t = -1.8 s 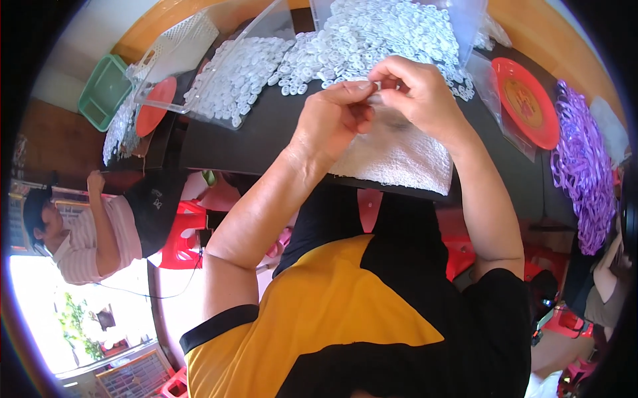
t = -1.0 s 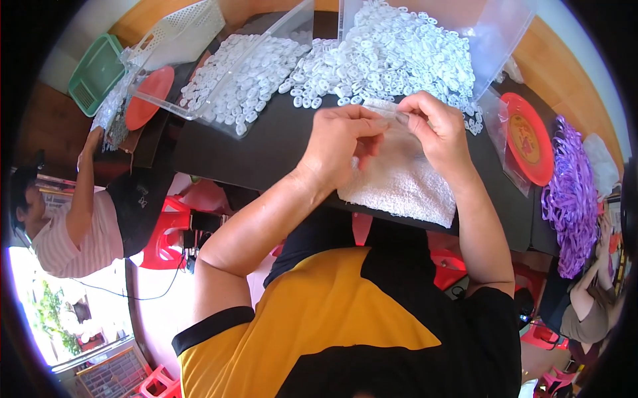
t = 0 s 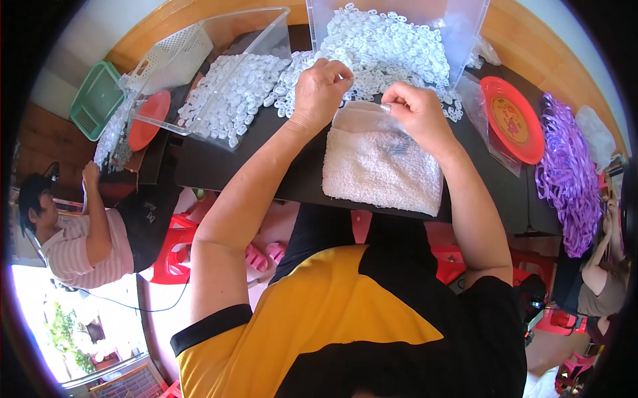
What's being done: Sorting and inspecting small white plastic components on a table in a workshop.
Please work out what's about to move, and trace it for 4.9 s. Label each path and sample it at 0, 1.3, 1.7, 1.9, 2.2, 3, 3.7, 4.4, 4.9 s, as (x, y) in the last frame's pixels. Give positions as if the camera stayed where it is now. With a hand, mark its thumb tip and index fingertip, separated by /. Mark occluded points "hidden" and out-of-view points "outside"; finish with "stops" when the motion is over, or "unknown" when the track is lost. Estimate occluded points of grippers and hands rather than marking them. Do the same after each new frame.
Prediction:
small white oval plastic piece: (348, 78) (388, 103) (379, 97) (379, 97) (381, 99) (379, 101) hidden hidden (382, 126)
left hand: (350, 82)/(347, 79) (389, 106)/(386, 107) (374, 95)/(378, 99) (373, 94)/(375, 99) (376, 97)/(377, 102) (376, 99)/(376, 103) (391, 119)/(390, 117) (375, 97)/(379, 99) (364, 89)/(365, 93)
right hand: (393, 109)/(389, 104) (395, 93)/(396, 87) (389, 97)/(390, 92) (397, 93)/(397, 90) (392, 95)/(393, 94) (389, 102)/(386, 100) (339, 70)/(340, 67) (383, 63)/(375, 60) (400, 108)/(398, 106)

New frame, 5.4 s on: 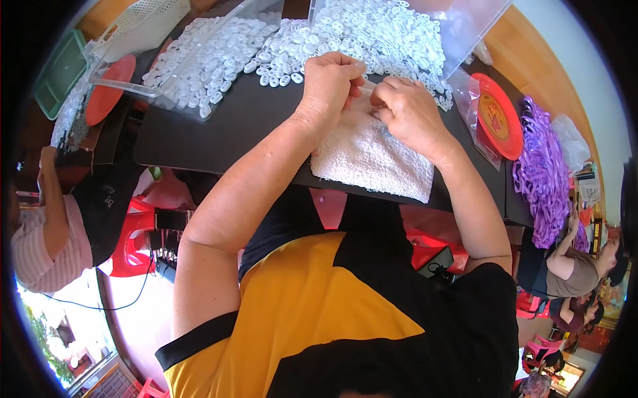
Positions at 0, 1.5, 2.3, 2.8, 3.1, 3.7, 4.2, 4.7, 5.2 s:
small white oval plastic piece: hidden hidden (394, 73) (387, 76) (388, 77) (391, 77) (394, 84) (393, 90) (389, 79)
left hand: (364, 66)/(363, 71) (364, 66)/(362, 70) (377, 75)/(376, 80) (383, 78)/(378, 83) (386, 83)/(380, 85) (387, 84)/(381, 86) (400, 98)/(398, 77) (406, 104)/(397, 87) (399, 86)/(392, 76)
right hand: (379, 108)/(381, 106) (375, 104)/(379, 103) (397, 71)/(389, 74) (394, 72)/(387, 77) (397, 73)/(390, 79) (399, 78)/(395, 87) (403, 80)/(398, 97) (402, 85)/(396, 100) (400, 78)/(395, 95)

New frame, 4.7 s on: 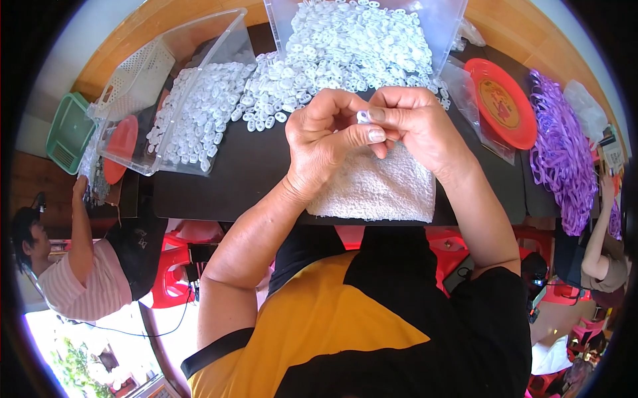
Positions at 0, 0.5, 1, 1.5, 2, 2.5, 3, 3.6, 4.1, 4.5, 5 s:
small white oval plastic piece: (363, 117) (357, 104) hidden hidden hidden hidden hidden hidden hidden hidden hidden
left hand: (380, 128)/(368, 111) (371, 109)/(361, 99) (142, 68)/(131, 61) (366, 156)/(363, 149) (345, 130)/(349, 135) (322, 137)/(326, 139) (302, 95)/(297, 88) (326, 96)/(326, 90) (351, 99)/(350, 104) (360, 108)/(361, 115) (350, 103)/(353, 110)
right hand: (372, 108)/(372, 125) (370, 99)/(371, 118) (386, 79)/(382, 94) (382, 83)/(381, 96) (365, 129)/(357, 122) (359, 129)/(356, 125) (362, 124)/(358, 120) (362, 125)/(358, 120) (369, 93)/(368, 91) (368, 100)/(366, 98) (367, 105)/(366, 100)

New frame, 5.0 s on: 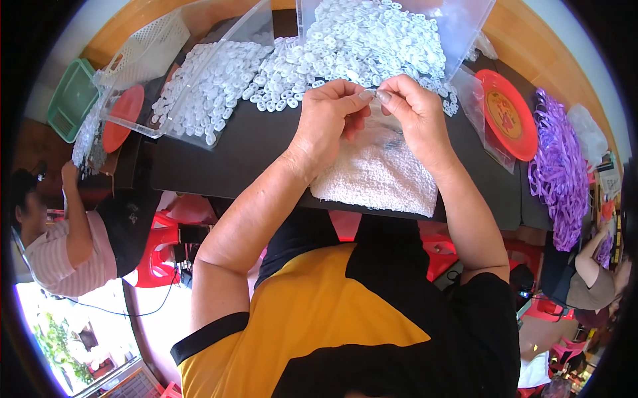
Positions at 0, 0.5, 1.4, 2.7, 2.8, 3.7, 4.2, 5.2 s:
small white oval plastic piece: (372, 94) (376, 98) (371, 96) (349, 84) (348, 84) (353, 88) (362, 94) (372, 101)
left hand: (366, 93)/(368, 100) (371, 96)/(369, 100) (367, 96)/(365, 100) (350, 83)/(350, 89) (346, 81)/(346, 87) (351, 85)/(352, 89) (361, 90)/(359, 94) (369, 98)/(369, 103)
right hand: (383, 97)/(382, 93) (385, 98)/(384, 96) (384, 97)/(381, 91) (378, 82)/(369, 76) (384, 87)/(373, 80) (373, 111)/(384, 109) (379, 116)/(382, 117) (387, 94)/(385, 97)

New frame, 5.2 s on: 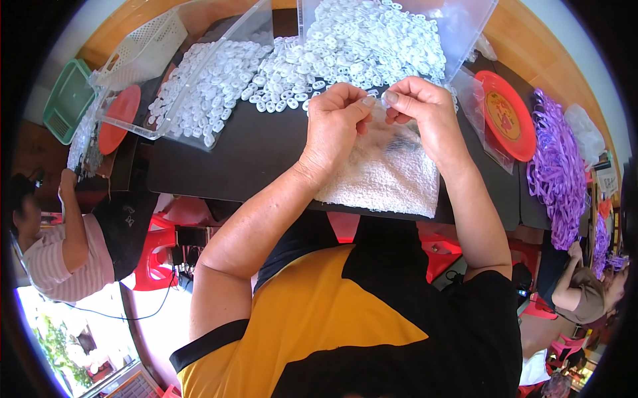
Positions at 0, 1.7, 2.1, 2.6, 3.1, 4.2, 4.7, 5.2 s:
small white oval plastic piece: (374, 101) (383, 108) (378, 106) (385, 102) (385, 101) (386, 108) (389, 97) (389, 112)
left hand: (371, 99)/(370, 104) (383, 111)/(380, 115) (378, 107)/(376, 115) (381, 106)/(381, 115) (381, 104)/(379, 114) (377, 110)/(377, 116) (388, 105)/(382, 98) (399, 125)/(391, 102)
right hand: (389, 94)/(387, 98) (390, 101)/(392, 108) (382, 101)/(387, 112) (388, 97)/(393, 112) (391, 97)/(392, 106) (390, 100)/(391, 110) (401, 92)/(398, 108) (400, 99)/(397, 117)

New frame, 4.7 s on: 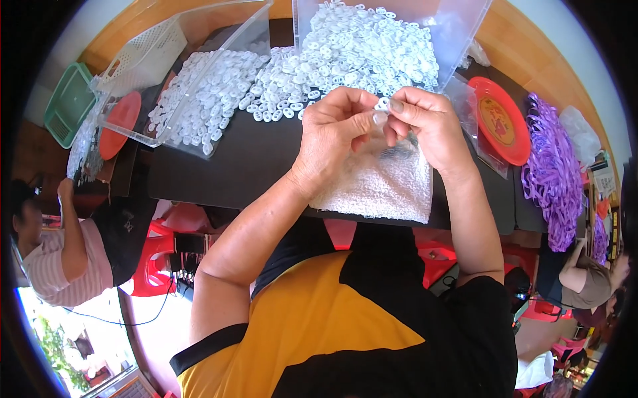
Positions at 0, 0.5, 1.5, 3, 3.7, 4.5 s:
small white oval plastic piece: (382, 105) (382, 121) (378, 128) hidden hidden hidden
left hand: (381, 113)/(376, 107) (392, 133)/(384, 111) (392, 141)/(379, 121) (176, 33)/(157, 27) (364, 131)/(364, 133) (323, 119)/(325, 118)
right hand: (393, 101)/(391, 117) (392, 107)/(390, 125) (388, 118)/(385, 132) (415, 86)/(406, 101) (392, 111)/(389, 105) (375, 126)/(372, 123)

